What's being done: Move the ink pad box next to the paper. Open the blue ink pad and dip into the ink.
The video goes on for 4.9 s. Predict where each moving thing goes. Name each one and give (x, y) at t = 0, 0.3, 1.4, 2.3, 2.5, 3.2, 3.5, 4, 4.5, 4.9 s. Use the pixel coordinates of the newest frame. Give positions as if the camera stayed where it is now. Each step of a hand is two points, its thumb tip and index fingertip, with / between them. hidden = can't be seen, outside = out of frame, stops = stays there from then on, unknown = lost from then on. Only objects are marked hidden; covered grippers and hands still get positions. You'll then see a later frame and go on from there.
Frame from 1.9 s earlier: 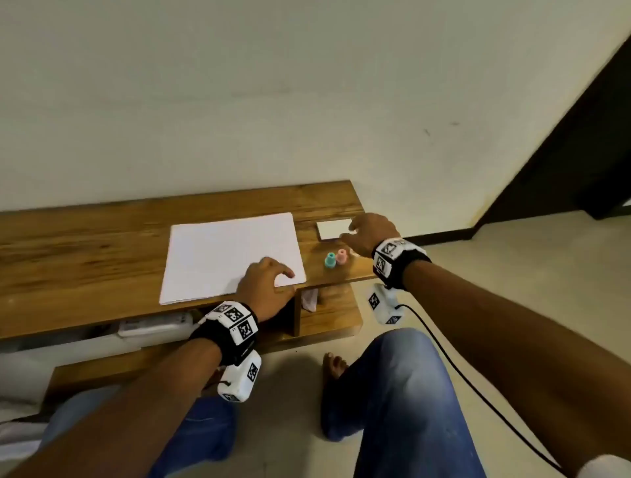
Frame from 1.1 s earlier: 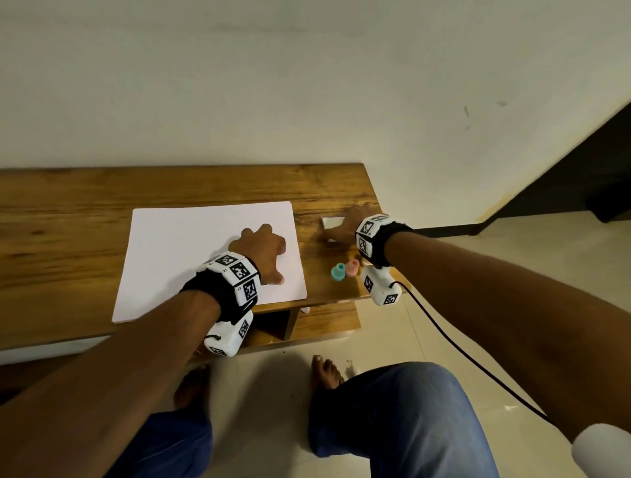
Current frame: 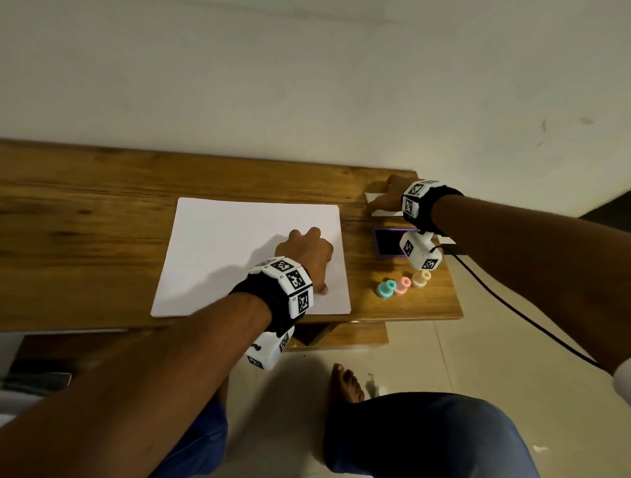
blue stamp: (387, 288) (387, 288) (391, 273) (381, 304) (388, 304) (425, 294) (429, 276) (430, 249) (402, 234) (396, 237)
blue stamp cap: (384, 292) (384, 292) (383, 278) (375, 302) (382, 302) (379, 300) (378, 293) stops
left hand: (329, 291)/(324, 260) (330, 291)/(325, 260) (333, 282)/(327, 252) (384, 313)/(380, 286) (390, 314)/(385, 288) (383, 304)/(381, 284) (382, 296)/(378, 280) (385, 272)/(372, 253) (386, 263)/(377, 230) (384, 261)/(378, 232)
right hand: (364, 209)/(388, 187) (373, 197)/(394, 179) (387, 271)/(392, 262) (391, 294)/(383, 294) (399, 296)/(391, 293) (432, 292)/(444, 272) (434, 277)/(444, 264) (427, 251)/(435, 242) (407, 231)/(405, 221) (399, 238)/(400, 229)

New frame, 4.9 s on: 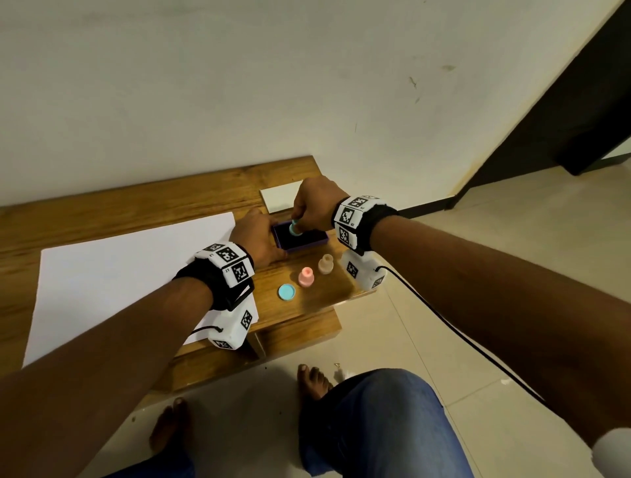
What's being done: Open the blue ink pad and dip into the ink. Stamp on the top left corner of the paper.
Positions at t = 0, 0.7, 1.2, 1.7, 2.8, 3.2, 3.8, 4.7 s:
blue stamp: (295, 228) (290, 197) (129, 242) (62, 249) (47, 252) (42, 243) (36, 228) (140, 218)
left hand: (289, 255)/(280, 226) (157, 263)/(148, 242) (64, 315)/(50, 294) (67, 316)/(44, 284) (76, 323)/(63, 290) (74, 321)/(60, 289) (75, 322)/(59, 289) (70, 300)/(45, 283)
right hand: (295, 228)/(296, 219) (285, 201)/(293, 192) (127, 247)/(133, 233) (56, 255)/(65, 239) (42, 258)/(53, 246) (40, 266)/(50, 248) (25, 235)/(44, 229) (132, 224)/(144, 213)

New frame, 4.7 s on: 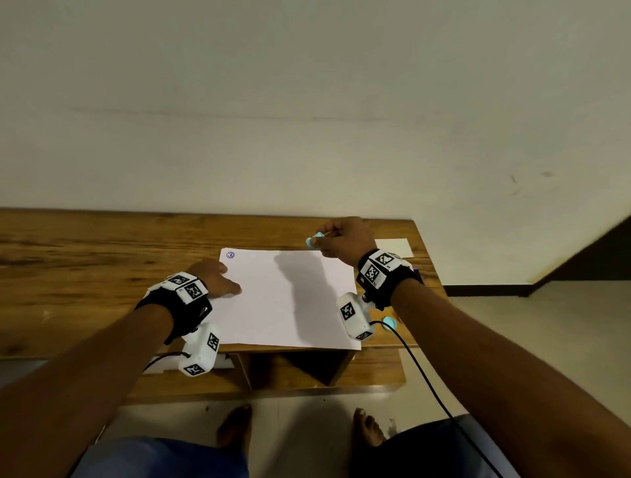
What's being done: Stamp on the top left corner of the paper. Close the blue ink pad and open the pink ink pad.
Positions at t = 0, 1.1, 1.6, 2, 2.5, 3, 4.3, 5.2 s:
blue stamp: (314, 240) (422, 314) (419, 309) (417, 308) (389, 305) (348, 307) (362, 327) (397, 313)
blue stamp cap: (389, 323) (394, 324) (394, 324) (390, 311) (366, 320) (338, 313) (361, 330) (396, 321)
left hand: (240, 285)/(221, 270) (399, 336)/(390, 311) (399, 332)/(392, 314) (395, 320)/(385, 310) (371, 326)/(361, 311) (343, 319)/(335, 299) (368, 332)/(361, 314) (389, 320)/(376, 298)
right hand: (309, 243)/(317, 237) (417, 314)/(420, 303) (414, 308)/(417, 297) (410, 306)/(414, 295) (382, 304)/(387, 291) (351, 307)/(350, 292) (368, 314)/(372, 299) (413, 308)/(411, 303)

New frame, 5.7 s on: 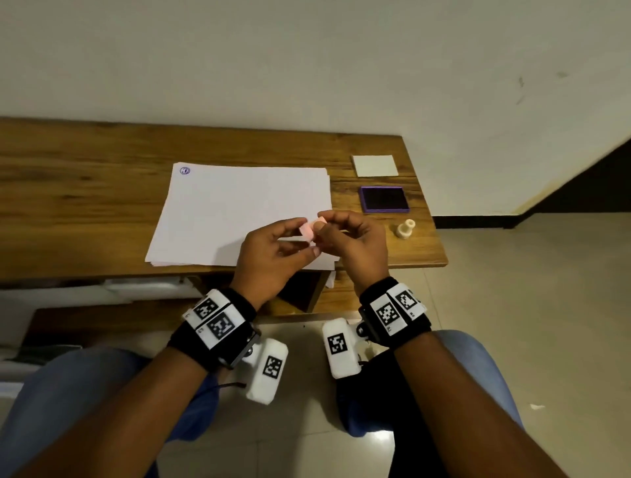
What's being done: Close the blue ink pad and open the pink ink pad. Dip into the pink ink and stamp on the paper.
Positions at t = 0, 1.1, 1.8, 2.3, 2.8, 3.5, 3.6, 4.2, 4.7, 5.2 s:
pink stamp: (314, 227) (326, 208) (421, 205) (440, 212) (429, 212) (393, 183) (391, 183) (385, 190) (386, 185) (349, 147)
pink stamp cap: (307, 232) (297, 222) (382, 256) (393, 245) stops
left hand: (317, 248)/(307, 217) (297, 223)/(301, 217) (387, 263)/(388, 244) (399, 250)/(393, 238) (367, 233)/(365, 226) (372, 217)/(365, 187) (373, 216)/(366, 188) (371, 218)/(363, 198) (375, 219)/(368, 196) (232, 189)/(211, 168)
right hand: (320, 225)/(321, 215) (333, 207)/(333, 200) (415, 202)/(422, 196) (428, 205)/(431, 202) (417, 209)/(424, 203) (383, 186)/(387, 179) (381, 186)/(385, 180) (375, 197)/(383, 190) (378, 190)/(383, 182) (348, 148)/(346, 145)

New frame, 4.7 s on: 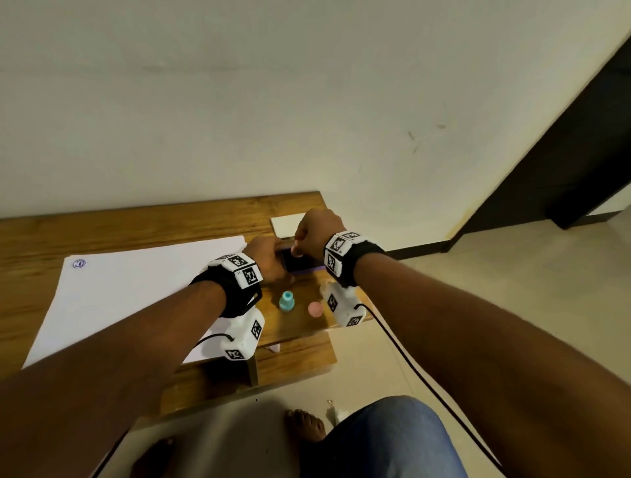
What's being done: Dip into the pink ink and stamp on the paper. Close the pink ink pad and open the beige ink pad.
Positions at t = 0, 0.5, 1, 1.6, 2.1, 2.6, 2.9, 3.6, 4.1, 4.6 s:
pink stamp: (297, 249) (253, 224) (96, 256) (99, 250) (100, 256) (100, 258) (99, 259) (135, 235) (277, 254) (336, 286)
left hand: (295, 282)/(287, 258) (125, 282)/(102, 260) (95, 323)/(41, 284) (107, 325)/(53, 289) (107, 326)/(51, 288) (108, 326)/(54, 287) (107, 328)/(57, 290) (108, 316)/(61, 291) (162, 305)/(160, 294) (314, 323)/(310, 301)
right hand: (294, 252)/(300, 242) (247, 223)/(246, 218) (80, 261)/(83, 253) (86, 254)/(90, 246) (83, 258)/(93, 248) (85, 267)/(94, 247) (80, 275)/(92, 248) (119, 236)/(132, 232) (267, 255)/(273, 252) (331, 287)/(333, 276)

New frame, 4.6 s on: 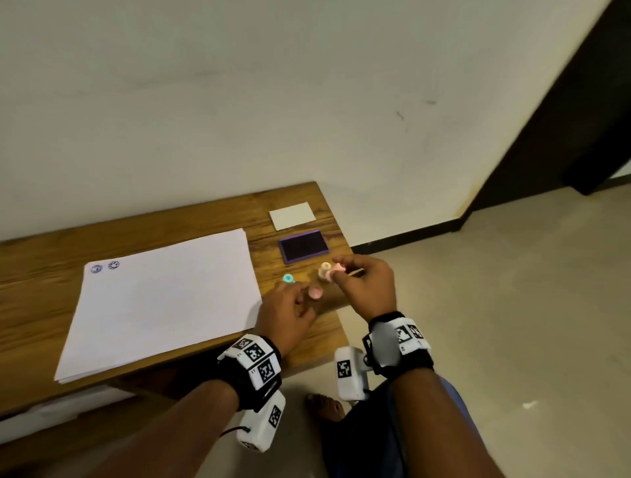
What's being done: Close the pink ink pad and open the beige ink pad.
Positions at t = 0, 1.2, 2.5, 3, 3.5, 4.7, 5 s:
pink stamp: (335, 271) (238, 295) (240, 295) (292, 290) stops
pink stamp cap: (314, 292) (223, 311) (233, 303) (289, 296) stops
beige stamp: (325, 269) (325, 269) (325, 269) (325, 269) (328, 272) (278, 267) (297, 262)
beige stamp cap: (324, 275) (324, 275) (324, 275) (325, 276) (325, 278) (233, 297) (236, 300)
left hand: (316, 307)/(312, 287) (240, 315)/(231, 294) (243, 312)/(230, 284) (253, 324)/(252, 309) (263, 336)/(264, 332) (242, 301)/(239, 287) (249, 305)/(238, 286)
right hand: (329, 271)/(330, 261) (235, 295)/(234, 279) (234, 300)/(237, 283) (286, 287)/(290, 274) (322, 275)/(325, 262) (285, 262)/(283, 256) (298, 259)/(302, 250)

